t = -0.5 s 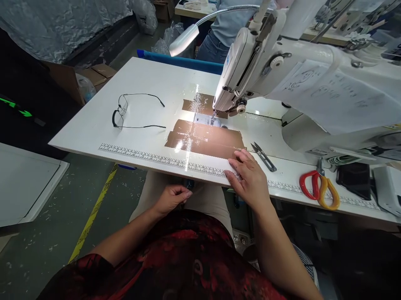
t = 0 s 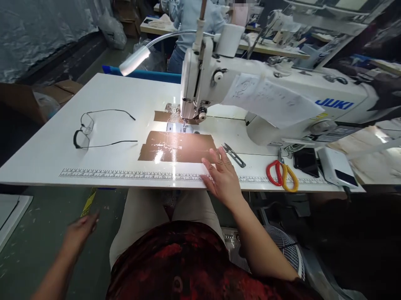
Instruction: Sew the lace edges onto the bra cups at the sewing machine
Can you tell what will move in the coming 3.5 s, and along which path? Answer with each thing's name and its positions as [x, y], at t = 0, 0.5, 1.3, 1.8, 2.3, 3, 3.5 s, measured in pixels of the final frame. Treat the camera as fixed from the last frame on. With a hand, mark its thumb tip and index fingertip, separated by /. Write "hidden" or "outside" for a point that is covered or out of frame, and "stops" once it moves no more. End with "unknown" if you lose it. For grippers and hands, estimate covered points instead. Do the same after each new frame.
thin-framed eyeglasses: [86, 130] [86, 130] [86, 130] [86, 130] [86, 130] [82, 131] [115, 156]
right hand: [201, 175]/[202, 160] [201, 177]/[206, 154] [184, 222]/[170, 218] [195, 197]/[185, 190] unknown

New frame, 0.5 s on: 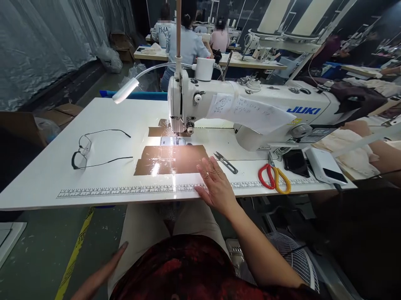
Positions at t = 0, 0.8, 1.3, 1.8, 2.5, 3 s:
thin-framed eyeglasses: [84, 150] [84, 150] [84, 150] [84, 150] [81, 152] [112, 173]
left hand: [128, 240]/[127, 258] [197, 218]/[211, 201] [215, 202]/[227, 204] [173, 214]/[179, 208] [68, 167]/[63, 152] [87, 174]/[98, 190]
right hand: [196, 186]/[197, 165] [178, 233]/[165, 230] [188, 207]/[180, 201] unknown

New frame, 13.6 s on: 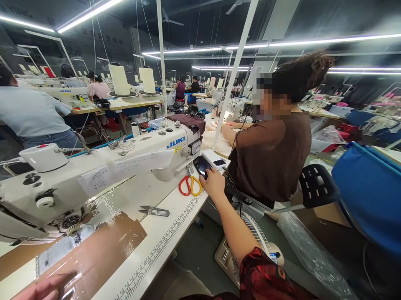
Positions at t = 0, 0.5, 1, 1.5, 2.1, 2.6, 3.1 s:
black thread snips: [155, 211] [155, 211] [156, 212] [156, 205] [157, 201] [146, 214] [146, 214]
right hand: [202, 176]/[206, 172] [194, 186]/[191, 183] [160, 206]/[161, 212] [159, 208]/[158, 204] [161, 203]/[160, 195] outside outside

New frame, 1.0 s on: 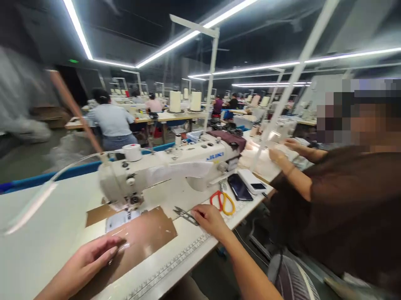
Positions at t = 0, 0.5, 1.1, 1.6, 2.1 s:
black thread snips: [187, 216] [187, 210] [189, 206] [182, 214] [182, 214]
right hand: [193, 211]/[192, 217] [191, 213]/[189, 210] [193, 208]/[192, 201] outside/[69, 284] outside

